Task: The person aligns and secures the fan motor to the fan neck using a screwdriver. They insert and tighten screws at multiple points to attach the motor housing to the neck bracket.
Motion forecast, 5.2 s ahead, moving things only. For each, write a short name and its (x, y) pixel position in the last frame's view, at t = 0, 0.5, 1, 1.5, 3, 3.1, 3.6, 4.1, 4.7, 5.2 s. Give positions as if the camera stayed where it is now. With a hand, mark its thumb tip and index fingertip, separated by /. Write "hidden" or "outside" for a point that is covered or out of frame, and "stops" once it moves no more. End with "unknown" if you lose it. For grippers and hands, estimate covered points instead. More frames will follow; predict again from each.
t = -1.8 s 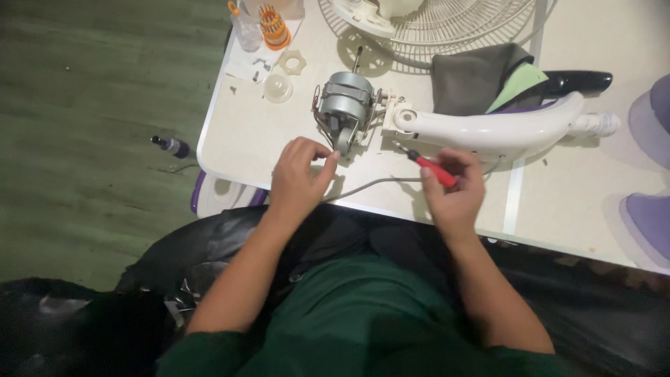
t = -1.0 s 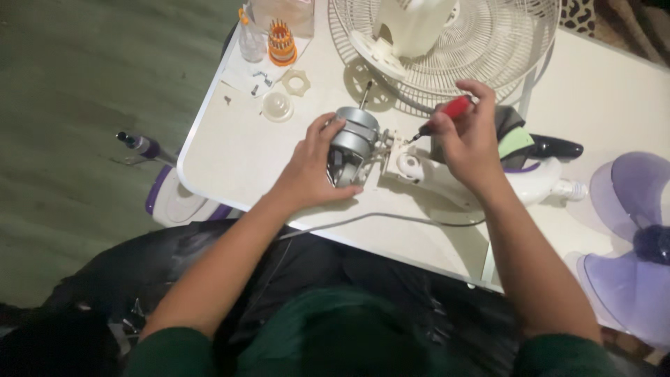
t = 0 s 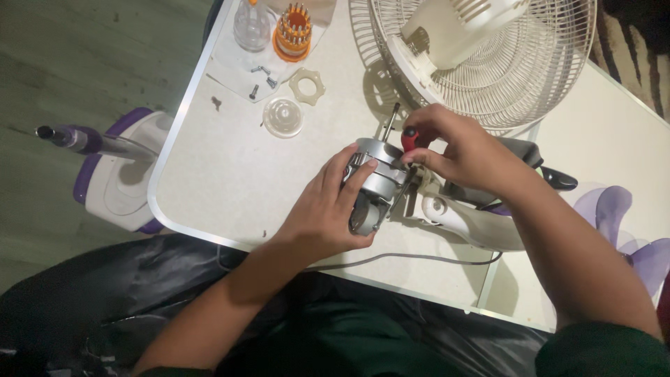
red and black screwdriver: (409, 143) (404, 151) (402, 161) (394, 141) (394, 166) (396, 168) (394, 180) (388, 184) (386, 181) (384, 178)
silver fan motor with white and purple neck: (435, 207) (439, 213) (433, 211) (438, 216) (444, 252) (445, 253) (438, 257) (431, 255) (428, 252) (432, 248)
left hand: (371, 234)/(371, 161) (382, 246)/(377, 165) (401, 173)/(393, 145) (375, 128)/(371, 116) (383, 156)/(380, 147) (385, 153)/(381, 144) (385, 161)/(386, 162) (380, 164)/(377, 168) (373, 160)/(373, 166) (371, 159)/(371, 164)
right hand: (407, 162)/(410, 129) (402, 174)/(400, 136) (400, 189)/(412, 152) (427, 239)/(442, 187) (432, 276)/(438, 219) (431, 278)/(438, 219) (426, 281)/(432, 224) (422, 278)/(426, 219) (421, 279)/(403, 208) (428, 277)/(405, 205)

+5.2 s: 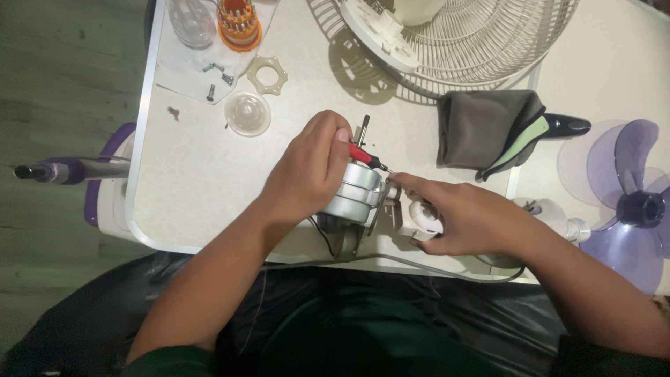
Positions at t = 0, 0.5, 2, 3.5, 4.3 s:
red and black screwdriver: (359, 154) (352, 153) (256, 152) (311, 173) (311, 173)
silver fan motor with white and purple neck: (423, 216) (425, 214) (406, 214) (430, 223) (442, 231)
left hand: (343, 131)/(345, 136) (345, 134)/(340, 138) (255, 149)/(232, 141) (373, 265)/(366, 193) (360, 257)/(359, 268)
right hand: (421, 246)/(391, 173) (418, 249)/(383, 173) (400, 237)/(388, 165) (434, 217)/(438, 196) (436, 205)/(449, 210)

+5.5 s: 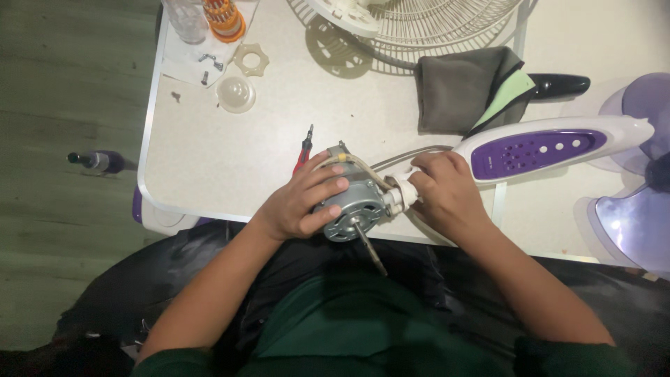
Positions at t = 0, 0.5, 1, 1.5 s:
left hand: (339, 208)/(336, 210) (342, 207)/(336, 203) (345, 210)/(335, 197) (347, 214)/(336, 196)
right hand: (411, 199)/(413, 177) (382, 221)/(392, 173) stops

